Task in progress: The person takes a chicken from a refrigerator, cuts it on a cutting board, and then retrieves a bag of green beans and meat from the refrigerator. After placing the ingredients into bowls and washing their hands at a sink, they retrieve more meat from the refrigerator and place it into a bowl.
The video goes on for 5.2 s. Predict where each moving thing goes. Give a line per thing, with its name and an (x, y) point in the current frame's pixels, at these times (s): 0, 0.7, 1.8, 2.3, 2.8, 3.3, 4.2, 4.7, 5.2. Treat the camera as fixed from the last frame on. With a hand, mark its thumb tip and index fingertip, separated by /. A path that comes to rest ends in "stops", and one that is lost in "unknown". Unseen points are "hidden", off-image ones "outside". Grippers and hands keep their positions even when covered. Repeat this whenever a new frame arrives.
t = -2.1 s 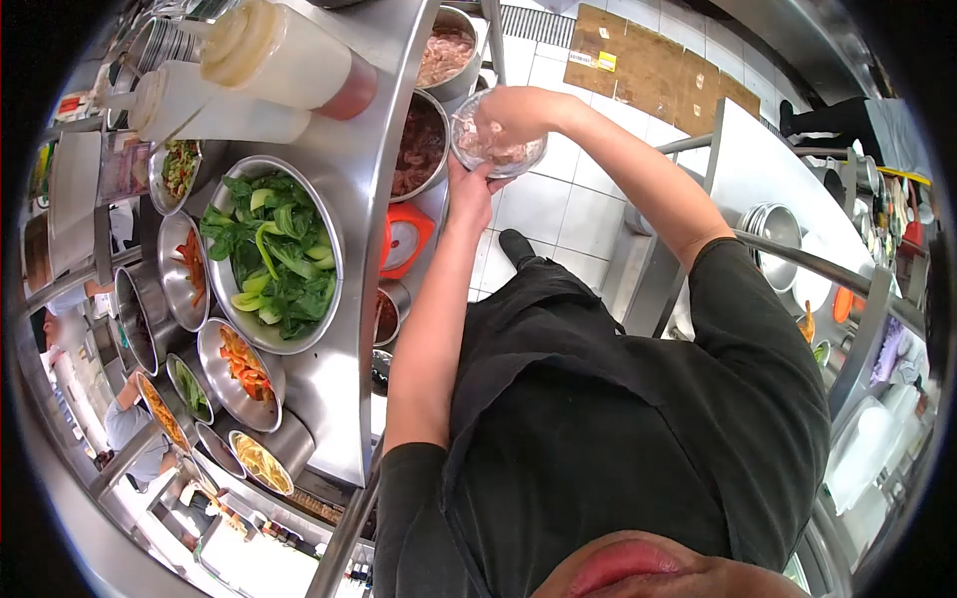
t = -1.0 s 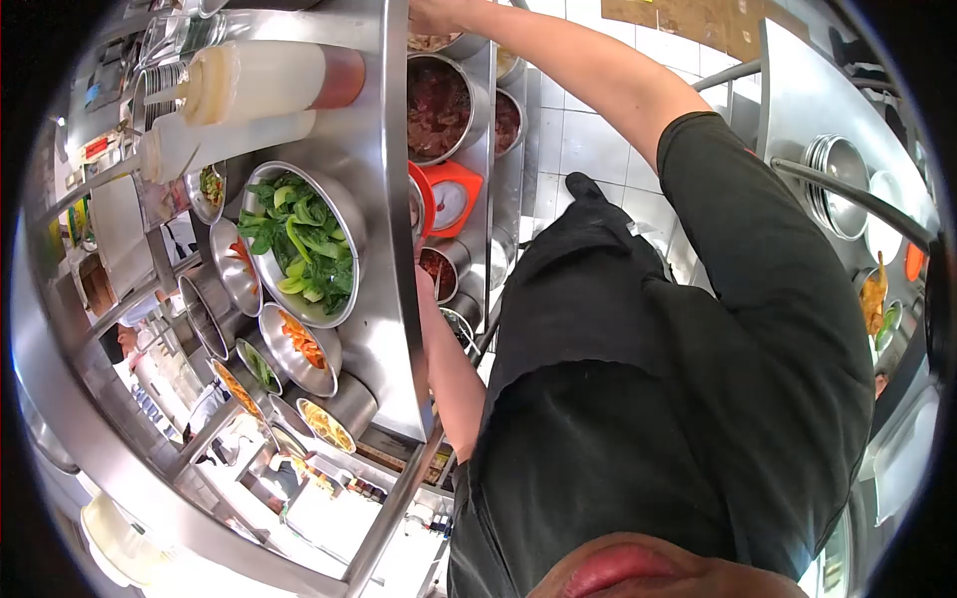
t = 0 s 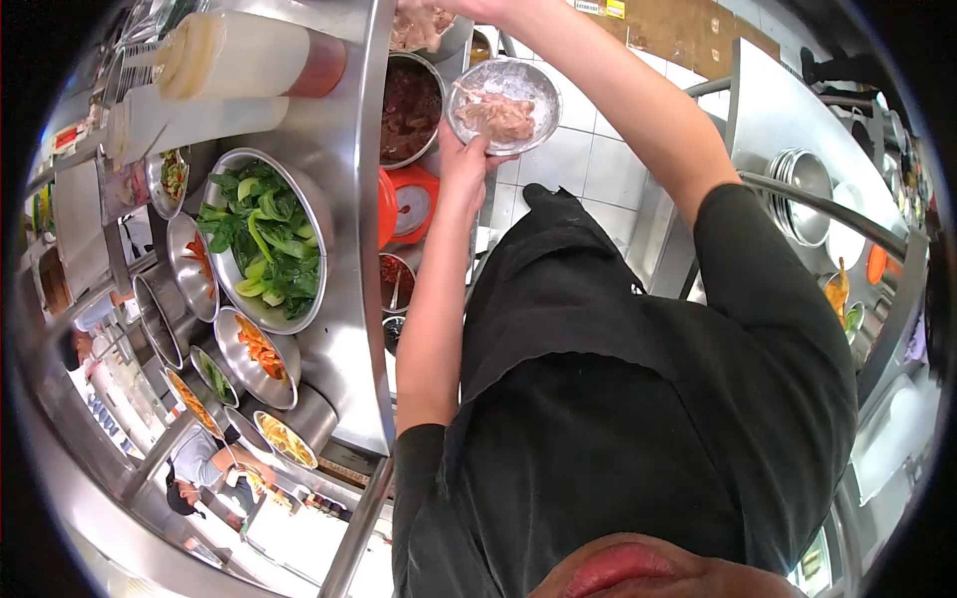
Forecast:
small steel bowl of raw meat: hidden (559, 85) (502, 115) (491, 129) (519, 158) (511, 321) (522, 362) (509, 297) (441, 262)
handful of pale raw meat: hidden (506, 67) (486, 120) (531, 62) (498, 165) hidden hidden hidden hidden

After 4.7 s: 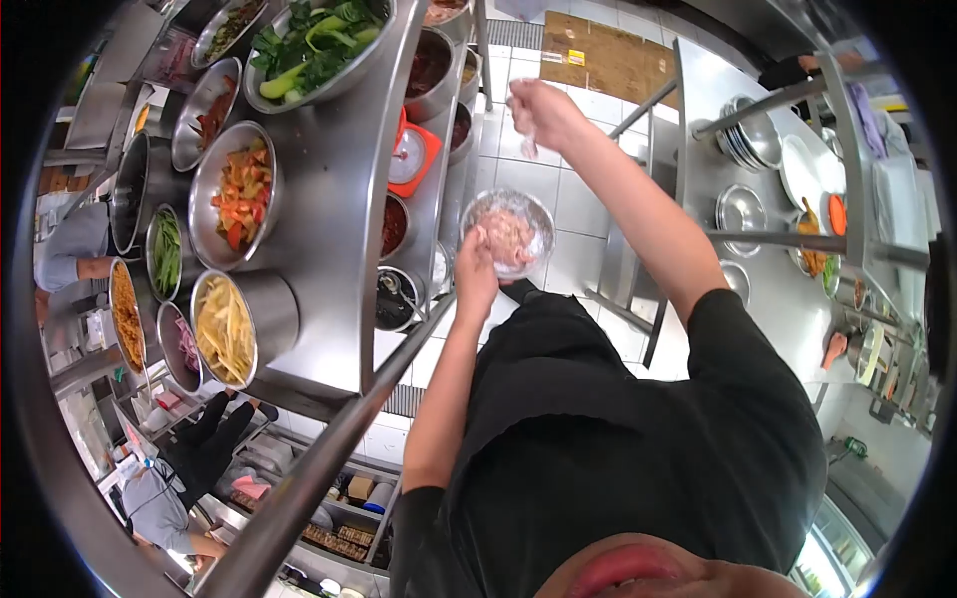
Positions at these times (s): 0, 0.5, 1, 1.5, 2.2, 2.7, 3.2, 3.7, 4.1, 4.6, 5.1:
small steel bowl of raw meat: (507, 233) (441, 184) (370, 136) (364, 143) (365, 154) (424, 129) (623, 184) (740, 370) (727, 485) (712, 530) (717, 537)

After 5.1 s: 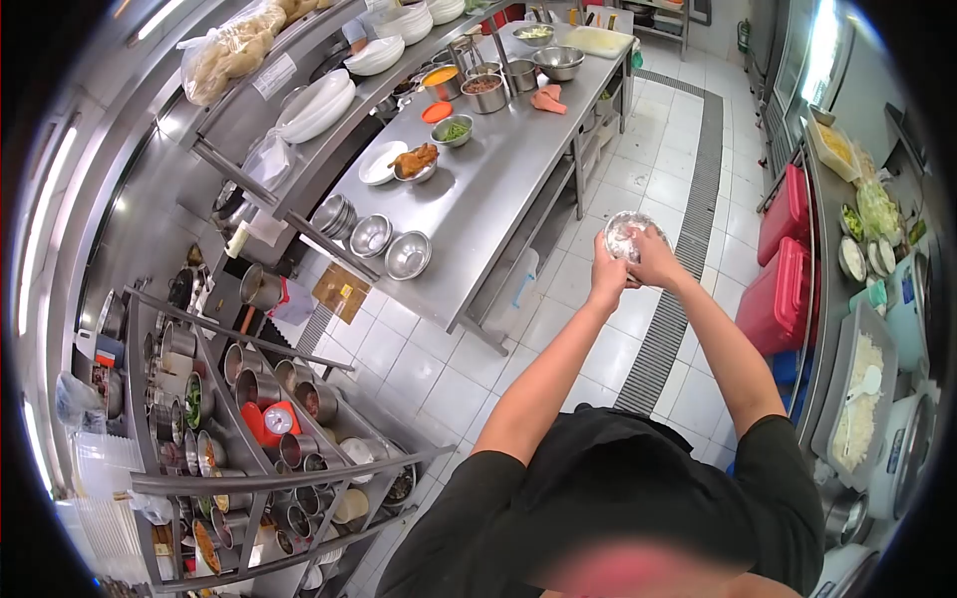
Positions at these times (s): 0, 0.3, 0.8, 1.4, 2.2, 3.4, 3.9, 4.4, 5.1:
small steel bowl of raw meat: (632, 244) (631, 249) (636, 258) (624, 261) (611, 262) (615, 263) (638, 240) (652, 217) (621, 197)
left hand: (623, 264)/(607, 229) (620, 265)/(605, 231) (626, 273)/(615, 242) (616, 278)/(608, 249) (603, 278)/(594, 249) (610, 261)/(587, 244) (625, 252)/(607, 219) (646, 223)/(623, 195) (609, 207)/(602, 184)
right hand: (629, 266)/(627, 230) (637, 264)/(621, 226) (632, 264)/(625, 227) (614, 279)/(619, 246) (606, 280)/(599, 253) (614, 269)/(603, 242) (640, 245)/(631, 216) (657, 215)/(654, 196) (616, 203)/(613, 183)

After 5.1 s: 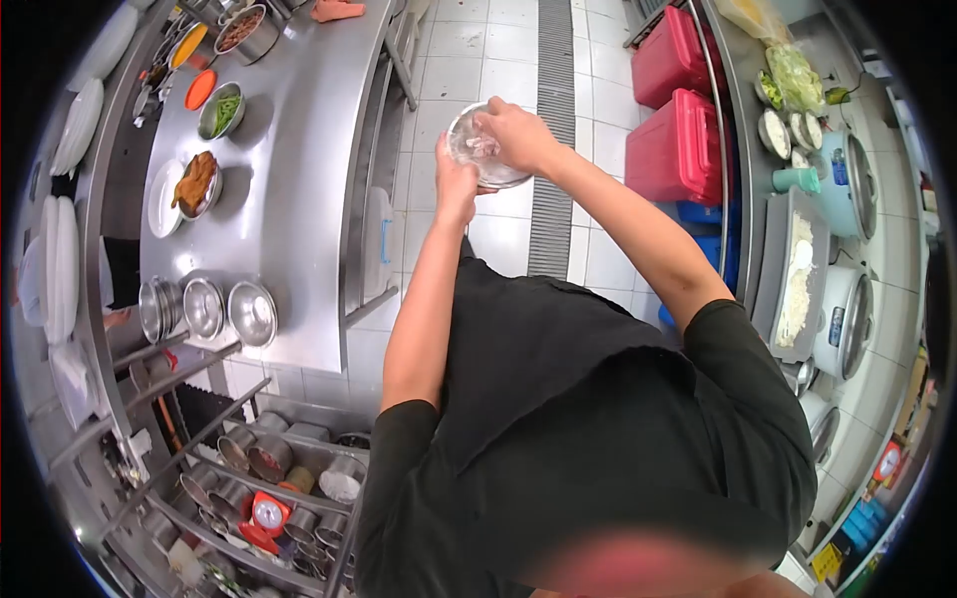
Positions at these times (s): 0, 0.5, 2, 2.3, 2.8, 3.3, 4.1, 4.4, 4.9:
small steel bowl of raw meat: (490, 145) (413, 92) (361, 90) (362, 92) (344, 90) (356, 99) (311, 112) (312, 122) (298, 172)
left hand: (478, 170)/(454, 128) (398, 113)/(377, 84) (348, 118)/(332, 91) (352, 116)/(330, 96) (338, 111)/(317, 92) (343, 121)/(316, 105) (308, 140)/(267, 131) (312, 144)/(278, 134) (300, 198)/(274, 207)
right hand: (486, 158)/(473, 124) (412, 99)/(401, 88) (351, 113)/(336, 96) (361, 80)/(342, 68) (345, 89)/(327, 76) (351, 113)/(341, 97) (319, 135)/(296, 108) (315, 118)/(297, 110) (291, 118)/(304, 105)

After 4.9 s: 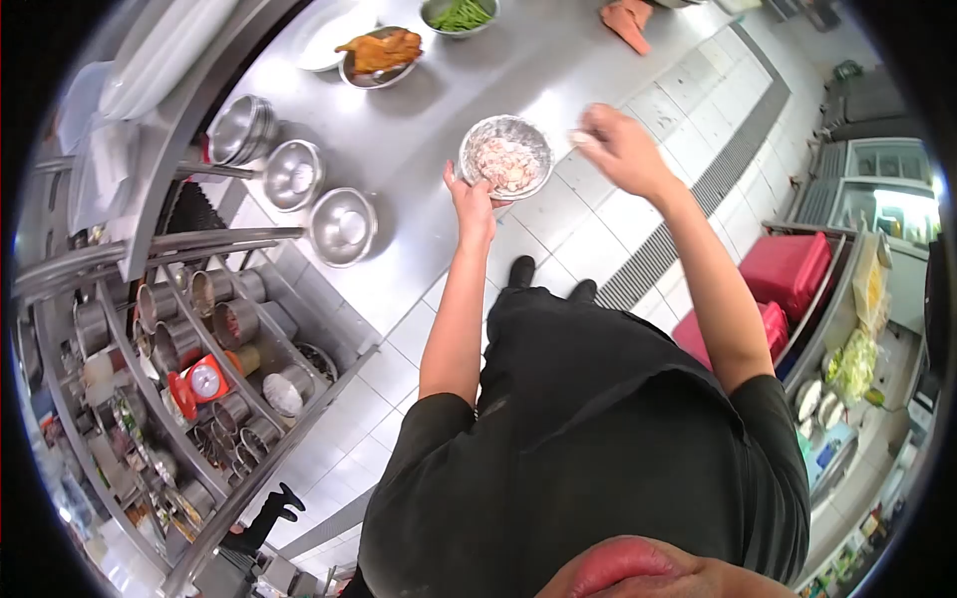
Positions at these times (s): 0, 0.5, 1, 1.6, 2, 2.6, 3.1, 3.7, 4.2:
small steel bowl of raw meat: (505, 157) (473, 77) (467, 57) (467, 57) (467, 57) hidden hidden hidden hidden
left hand: (490, 183)/(452, 159) (473, 98)/(431, 98) (607, 82)/(572, 67) (738, 58)/(731, 42) (806, 49)/(805, 40) (786, 5)/outside outside unknown
right hand: (579, 143)/(592, 136) (726, 349)/(727, 353) (735, 322)/(733, 328) (829, 152)/(827, 156) (806, 251)/(806, 253) (827, 119)/(827, 121) (831, 78)/(833, 81) (807, 33)/(809, 36) unknown

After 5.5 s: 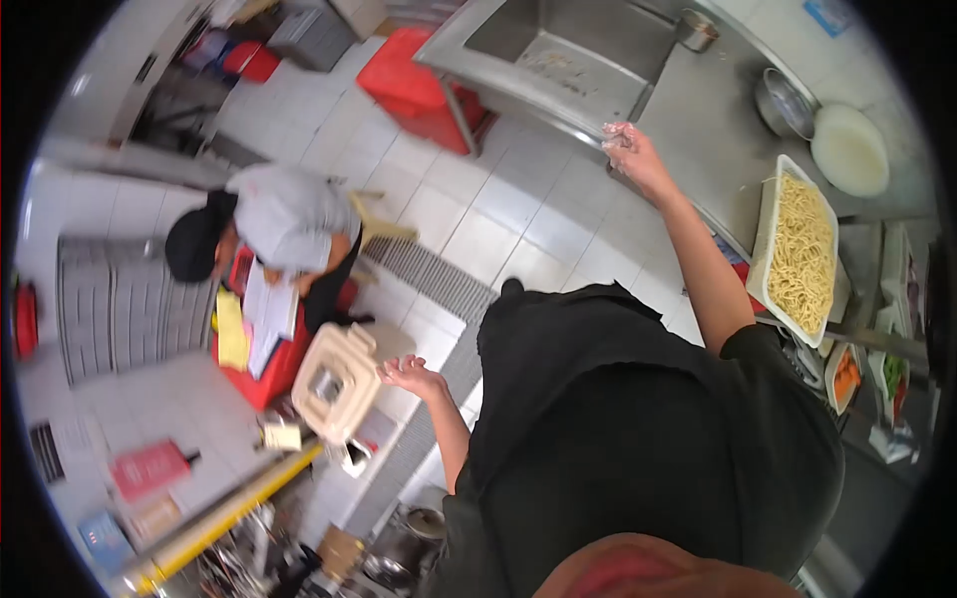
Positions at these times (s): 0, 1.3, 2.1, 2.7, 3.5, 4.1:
left hand: (385, 363)/(377, 363) (539, 10)/(540, 11) outside outside outside outside
right hand: (607, 149)/(604, 133) outside outside outside outside (556, 119)/(586, 132)

